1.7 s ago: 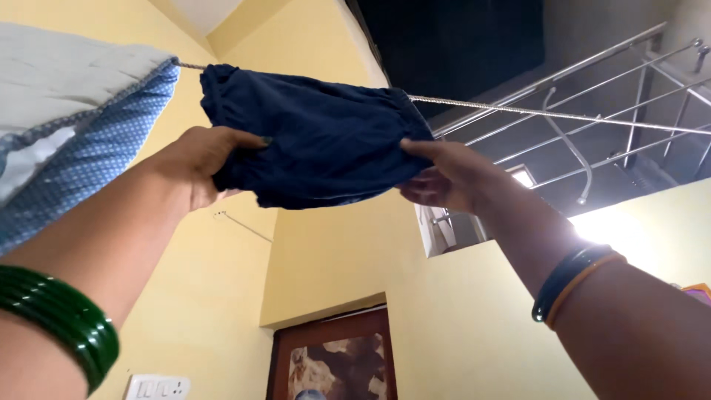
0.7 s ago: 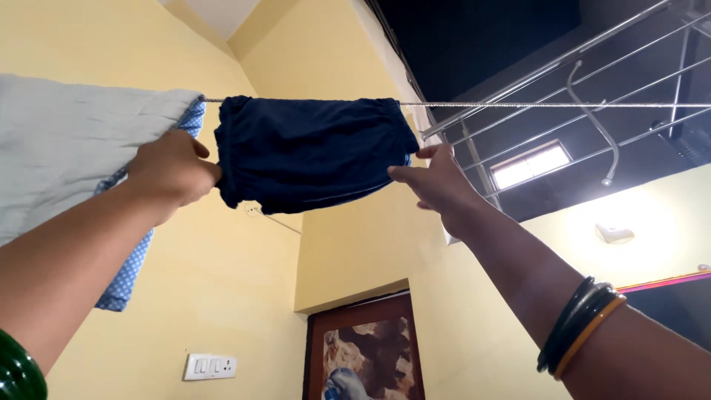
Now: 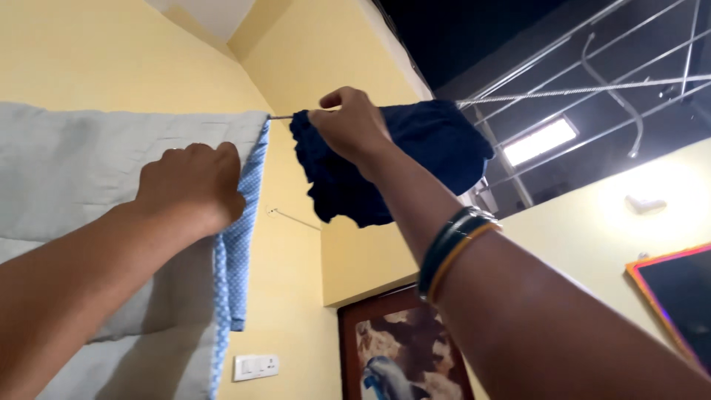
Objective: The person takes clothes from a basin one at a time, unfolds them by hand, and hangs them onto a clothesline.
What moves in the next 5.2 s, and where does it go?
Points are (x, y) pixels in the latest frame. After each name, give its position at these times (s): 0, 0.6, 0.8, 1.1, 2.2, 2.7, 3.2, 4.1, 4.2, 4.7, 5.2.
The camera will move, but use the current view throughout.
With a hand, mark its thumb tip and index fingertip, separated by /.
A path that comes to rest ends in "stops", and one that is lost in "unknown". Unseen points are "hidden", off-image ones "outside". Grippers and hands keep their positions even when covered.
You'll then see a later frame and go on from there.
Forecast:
navy blue shorts: (400, 159) (365, 138) stops
white quilted cloth with blue dotted backing: (111, 244) (79, 243) (105, 233) (122, 237) (68, 237) stops
left hand: (214, 196)/(218, 177) (226, 182)/(249, 168) (244, 177)/(265, 160) (259, 177)/(276, 157) (239, 198)/(235, 158) (193, 177)/(179, 163) outside unknown
right hand: (310, 114)/(327, 105) (251, 126)/(255, 125) (269, 112)/(266, 98) (284, 107)/(277, 93) (325, 126)/(329, 119) (366, 109)/(376, 114) (388, 26)/(397, 84) unknown

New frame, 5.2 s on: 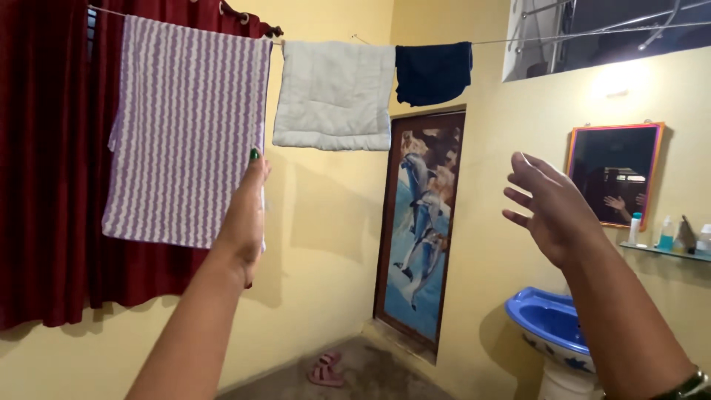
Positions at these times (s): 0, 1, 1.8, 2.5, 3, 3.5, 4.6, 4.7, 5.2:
left hand: (257, 157)/(269, 165) (118, 202)/(171, 213) outside/(69, 270) outside outside outside outside outside outside
right hand: (519, 159)/(516, 160) (461, 236)/(475, 237) (440, 318)/(478, 315) outside outside outside outside outside outside

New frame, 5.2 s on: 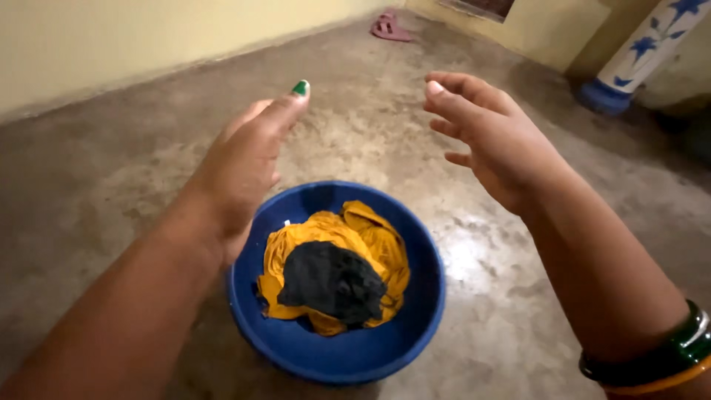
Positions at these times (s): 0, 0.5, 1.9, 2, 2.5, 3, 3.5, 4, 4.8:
black camisole: (331, 281) (331, 281) (331, 281) (331, 281) (350, 254) (357, 251) (385, 272) (384, 255) (391, 244)
left hand: (301, 92)/(301, 94) (309, 80)/(293, 77) (253, 233)/(232, 217) (252, 228)/(239, 209) (310, 251)/(297, 208) (316, 248)/(304, 221) (320, 202)/(305, 198) (287, 188)/(275, 177) (382, 134)/(400, 111)
right hand: (435, 89)/(431, 79) (383, 47)/(385, 29) (340, 247)/(354, 216) (339, 245)/(355, 216) (347, 260)/(346, 227) (357, 250)/(356, 244) (370, 179)/(368, 177) (429, 141)/(438, 133) (388, 170)/(386, 146)

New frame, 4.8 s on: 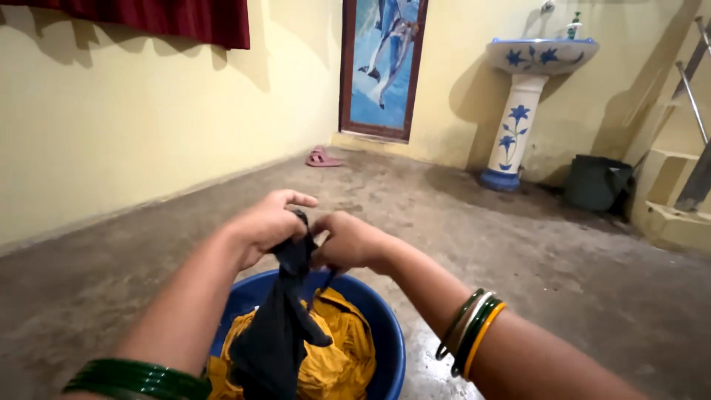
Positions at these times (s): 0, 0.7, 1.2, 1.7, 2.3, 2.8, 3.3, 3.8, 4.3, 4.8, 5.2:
black camisole: (278, 322) (295, 299) (310, 316) (354, 314) (325, 276) (353, 295) (318, 315) (304, 307) (303, 334) (299, 338) (335, 314)
left hand: (303, 233)/(315, 209) (192, 288)/(192, 284) (299, 237)/(304, 241) (286, 233)/(287, 225) (291, 231)/(293, 241) (232, 248)/(233, 263) (216, 220)/(202, 199) (187, 198)/(195, 193) (200, 202)/(208, 205) (324, 212)/(332, 196) (337, 207)/(326, 194)
right hand: (313, 264)/(309, 242) (394, 177)/(392, 178) (331, 236)/(337, 197) (339, 217)/(344, 226) (373, 203)/(371, 209) (402, 211)/(404, 214) (433, 225)/(439, 203) (442, 194)/(449, 179) (449, 192)/(448, 186) (331, 263)/(332, 234) (340, 224)/(343, 226)

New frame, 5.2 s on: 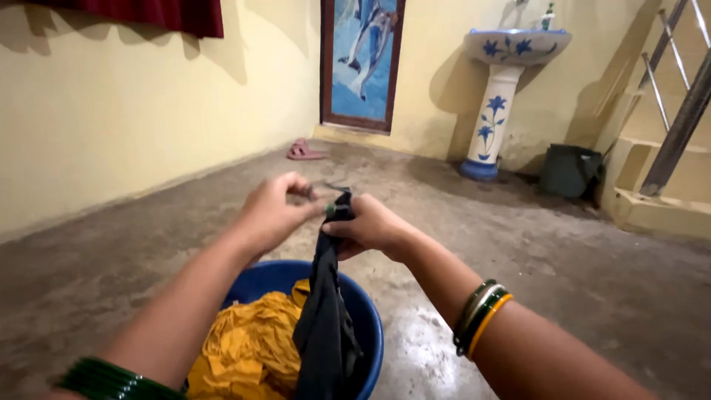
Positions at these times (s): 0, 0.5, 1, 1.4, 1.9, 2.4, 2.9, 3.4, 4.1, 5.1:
black camisole: (325, 317) (342, 291) (335, 290) (305, 295) (288, 309) (307, 297) (331, 294) (319, 292) (316, 289) (330, 278)
left hand: (323, 210)/(311, 198) (274, 299)/(269, 297) (302, 307)/(300, 288) (269, 218)/(275, 230) (295, 193)/(302, 200) (291, 232)/(293, 199) (274, 286)/(269, 278) (253, 282)/(246, 293) (258, 246)/(252, 250) (260, 251)/(255, 258)
right hand: (327, 227)/(329, 229) (372, 169)/(366, 175) (374, 144)/(363, 143) (392, 198)/(390, 194) (321, 279)/(327, 302) (327, 223)/(321, 228) (356, 187)/(367, 187) (363, 197)/(372, 193) (384, 177)/(367, 177) (390, 167)/(371, 168)

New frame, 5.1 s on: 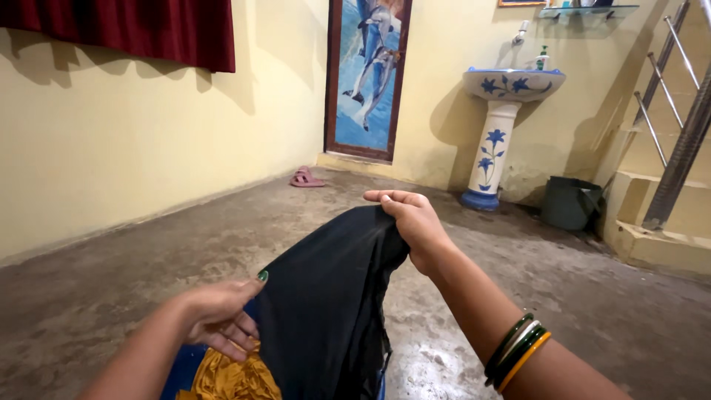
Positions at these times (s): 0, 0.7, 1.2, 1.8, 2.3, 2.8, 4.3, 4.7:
black camisole: (325, 306) (327, 297) (321, 312) (317, 319) (292, 317) (304, 327) (326, 23) outside
left hand: (257, 279)/(252, 286) (255, 231)/(281, 233) (255, 273)/(270, 288) (279, 300)/(287, 311) (212, 234)/(212, 233) (217, 281)/(229, 249) outside outside
right hand: (383, 198)/(365, 198) (389, 192)/(371, 189) (387, 197)/(375, 190) (381, 206)/(371, 195) (378, 256)/(372, 248) (400, 256)/(396, 247) outside outside

